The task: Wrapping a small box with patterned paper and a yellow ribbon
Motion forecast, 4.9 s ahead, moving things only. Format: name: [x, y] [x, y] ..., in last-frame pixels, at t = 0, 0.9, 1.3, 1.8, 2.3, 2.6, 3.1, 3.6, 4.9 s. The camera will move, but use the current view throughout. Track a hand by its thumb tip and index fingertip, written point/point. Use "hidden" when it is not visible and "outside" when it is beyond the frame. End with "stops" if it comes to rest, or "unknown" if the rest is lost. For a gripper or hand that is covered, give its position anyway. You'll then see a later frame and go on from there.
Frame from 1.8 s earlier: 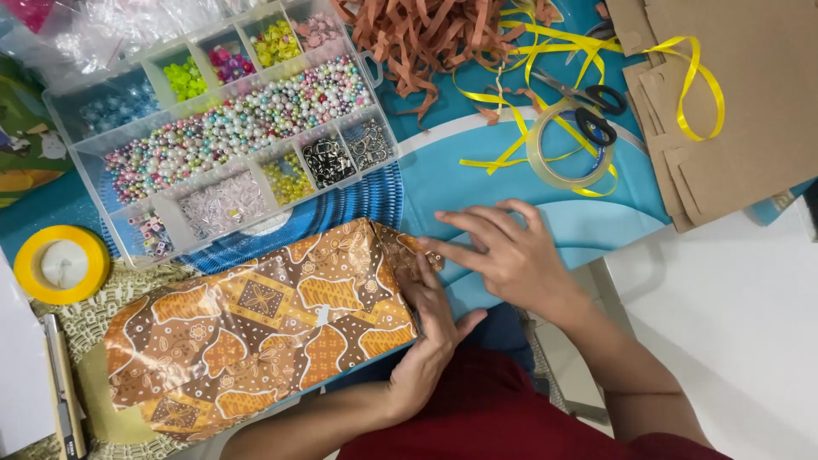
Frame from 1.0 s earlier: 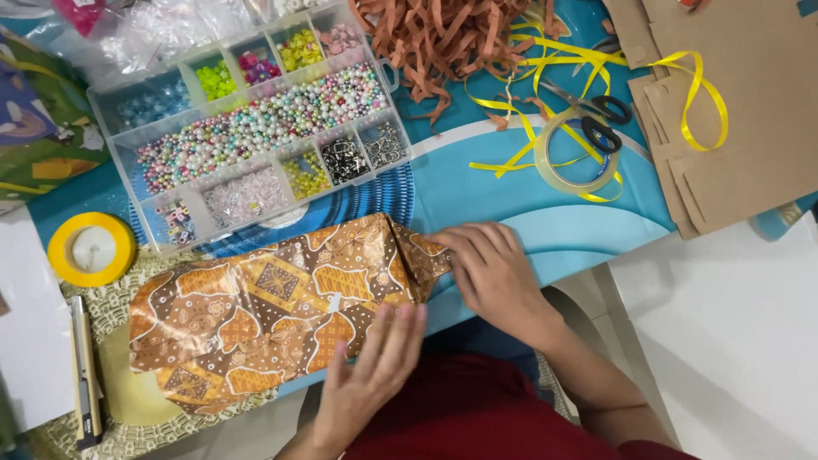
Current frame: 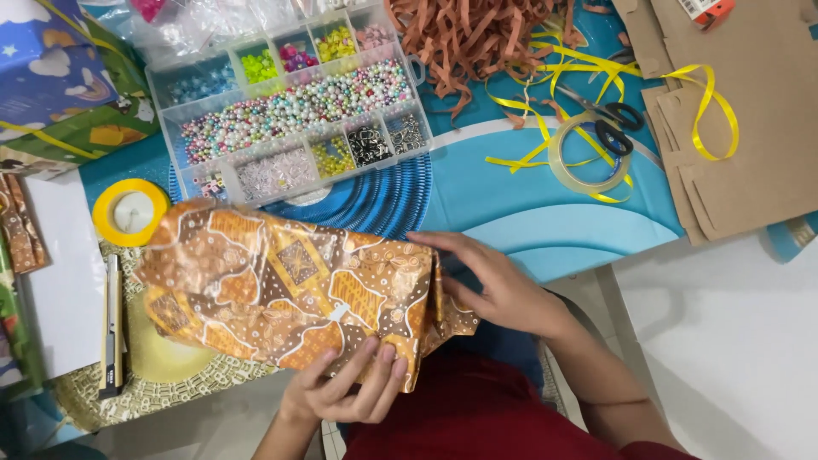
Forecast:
box in orange patterned wrapping paper: [297, 289] [359, 192] [381, 282] [340, 150] [268, 239] [268, 223] [266, 229] [265, 229] [283, 236]
left hand: [393, 350]/[401, 366] [361, 313]/[343, 288] [370, 400]/[366, 366] [340, 272]/[361, 286] [362, 340]/[371, 318] [426, 318]/[372, 320] [374, 314]/[385, 280] [384, 312]/[390, 275] [356, 352]/[378, 316]
right hand: [437, 281]/[415, 238] [428, 308]/[414, 311] [451, 385]/[449, 394] [410, 287]/[410, 297] [412, 291]/[413, 299] [419, 307]/[420, 304] [418, 324]/[417, 326] [409, 335]/[403, 325] [403, 294]/[412, 298]

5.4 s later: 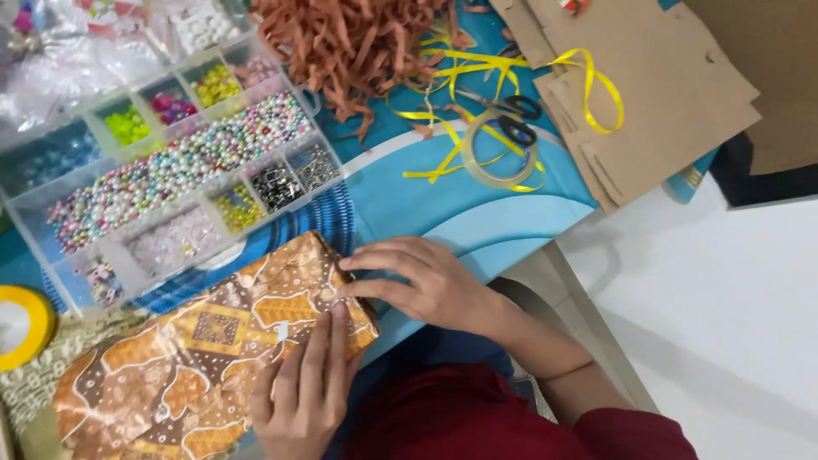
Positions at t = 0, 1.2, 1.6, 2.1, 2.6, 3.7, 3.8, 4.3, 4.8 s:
box in orange patterned wrapping paper: [224, 351] [209, 337] stops
clear tape roll: [498, 149] [410, 265] [402, 272] [408, 295] [407, 325] [442, 368] [442, 364] [442, 367] [433, 359]
black-handled scissors: [504, 112] [504, 112] [504, 112] [504, 112] [504, 112] [504, 112] [504, 112] [488, 112] [549, 247]
left hand: [368, 349]/[338, 308] [455, 317]/[373, 255] [444, 319]/[398, 266] [446, 340]/[411, 286] [438, 361]/[410, 322] [471, 405]/[452, 293] [471, 402]/[451, 291] [466, 411]/[457, 297] [460, 394]/[445, 277]
right hand: [363, 292]/[340, 286] [444, 304]/[435, 294] [437, 310]/[428, 300] [439, 332]/[431, 317] [440, 364]/[432, 339] [442, 287]/[451, 284] [438, 287]/[464, 219] [497, 141]/[495, 98] [564, 288]/[526, 249]

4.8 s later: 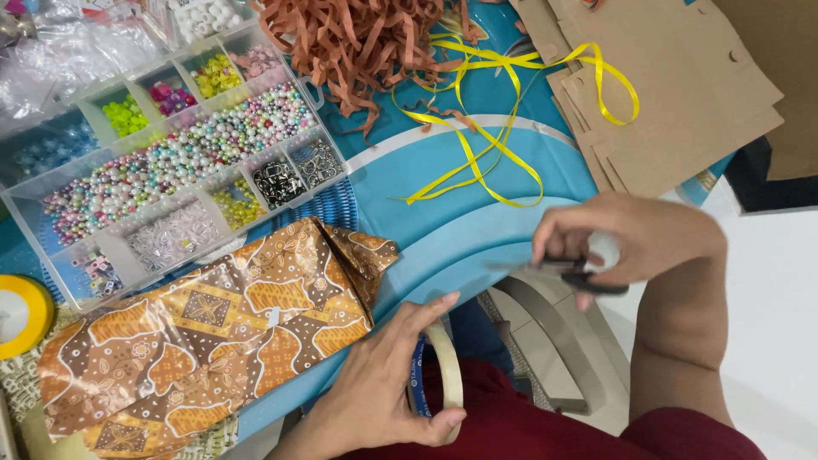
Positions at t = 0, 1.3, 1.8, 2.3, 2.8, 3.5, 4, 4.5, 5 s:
box in orange patterned wrapping paper: [211, 335] [211, 335] [211, 335] [211, 335] [211, 335] [211, 335] [224, 339] [217, 354] [213, 358]
clear tape roll: [437, 377] [443, 388] [443, 381] [452, 360] [537, 135] [528, 137] stops
black-handled scissors: [562, 271] [524, 322] [544, 287] [500, 158] stops
left hand: [463, 414]/[453, 292] [470, 421]/[457, 301] [468, 420]/[423, 281] [485, 410]/[378, 316] [387, 350]/[323, 304] [390, 336]/[393, 318] [366, 339]/[344, 276] [323, 386]/[331, 318] [377, 389]/[326, 318]
right hand: [574, 311]/[537, 269] [544, 341]/[508, 317] [550, 311]/[530, 287] [508, 308]/[477, 278] [528, 177]/[526, 153] [401, 322]/[398, 318] [392, 286]/[377, 224] [383, 325]/[381, 306] [391, 324]/[390, 327]

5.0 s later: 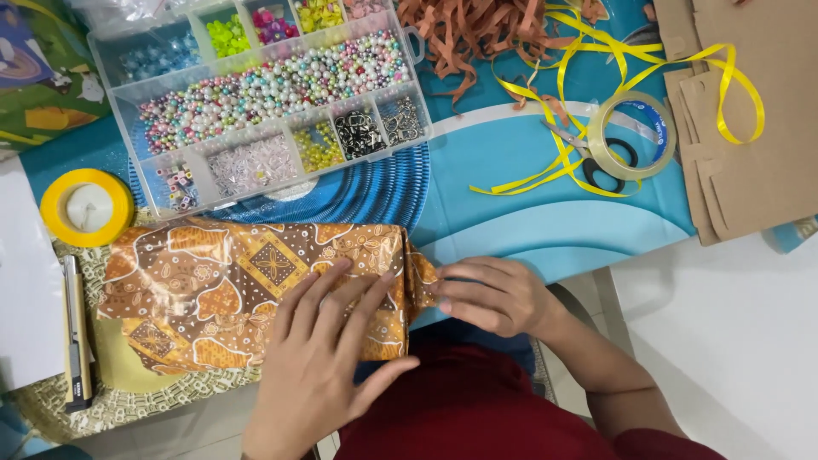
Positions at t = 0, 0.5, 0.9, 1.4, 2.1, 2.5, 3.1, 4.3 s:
box in orange patterned wrapping paper: [265, 294] [259, 296] [257, 296] [260, 296] [256, 300] [254, 301] [253, 300] [249, 304]
left hand: [423, 362]/[389, 281] [413, 321]/[382, 268] [425, 323]/[377, 280] [397, 309]/[374, 274] [395, 310]/[372, 274] [396, 310]/[371, 275] [394, 307]/[372, 275] [396, 313]/[363, 284]
right hand: [444, 302]/[446, 304] [434, 306]/[429, 309] [411, 297]/[394, 293] [442, 299]/[432, 302] [413, 298]/[424, 299] [405, 298]/[411, 303] [394, 294]/[386, 297] [401, 291]/[374, 274]

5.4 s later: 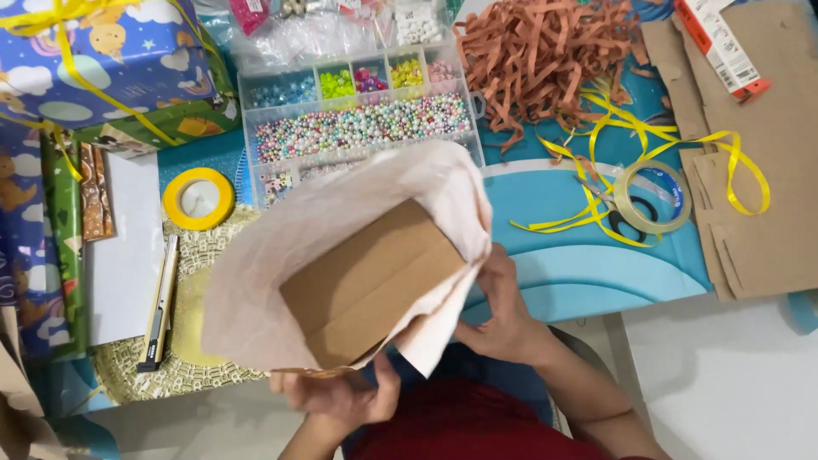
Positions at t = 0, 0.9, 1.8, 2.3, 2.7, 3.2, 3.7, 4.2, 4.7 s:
box in orange patterned wrapping paper: [364, 275] [438, 253] [428, 274] [415, 244] [406, 242] [418, 242] [406, 246] [395, 250] [398, 253]
left hand: [386, 362]/[289, 369] [412, 315]/[340, 248] [463, 381]/[418, 237] [463, 324]/[416, 201] [458, 317]/[412, 202] [468, 320]/[456, 222] [464, 306]/[468, 236] [472, 294]/[474, 257] [454, 296]/[468, 281]
right hand: [445, 313]/[473, 257] [476, 308]/[545, 219] [543, 266]/[542, 237] [504, 206]/[521, 184] [478, 220]/[497, 210] [503, 255]/[516, 212] [449, 305]/[466, 256] [469, 286]/[468, 272] [524, 283]/[510, 264]

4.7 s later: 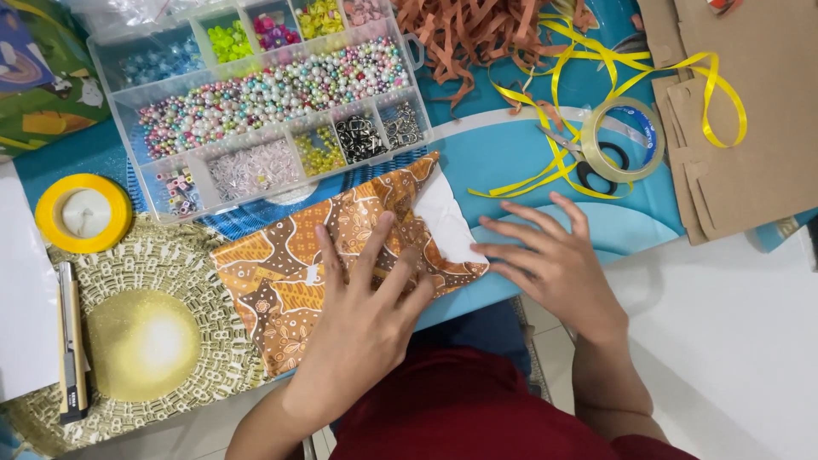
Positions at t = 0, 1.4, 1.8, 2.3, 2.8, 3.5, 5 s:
box in orange patterned wrapping paper: [339, 258] [336, 265] [334, 266] [334, 261] [332, 270] stops
left hand: [410, 297]/[424, 279] [391, 300]/[418, 289] [409, 301]/[417, 296] [419, 313]/[421, 307] [425, 323]/[416, 297] [427, 324]/[416, 295] [407, 313]/[410, 310]
right hand: [488, 266]/[471, 247] [458, 291]/[448, 287] [461, 266]/[457, 267] [441, 235]/[440, 243] [440, 269]/[437, 254] [453, 284]/[449, 283] [396, 247]/[407, 228]

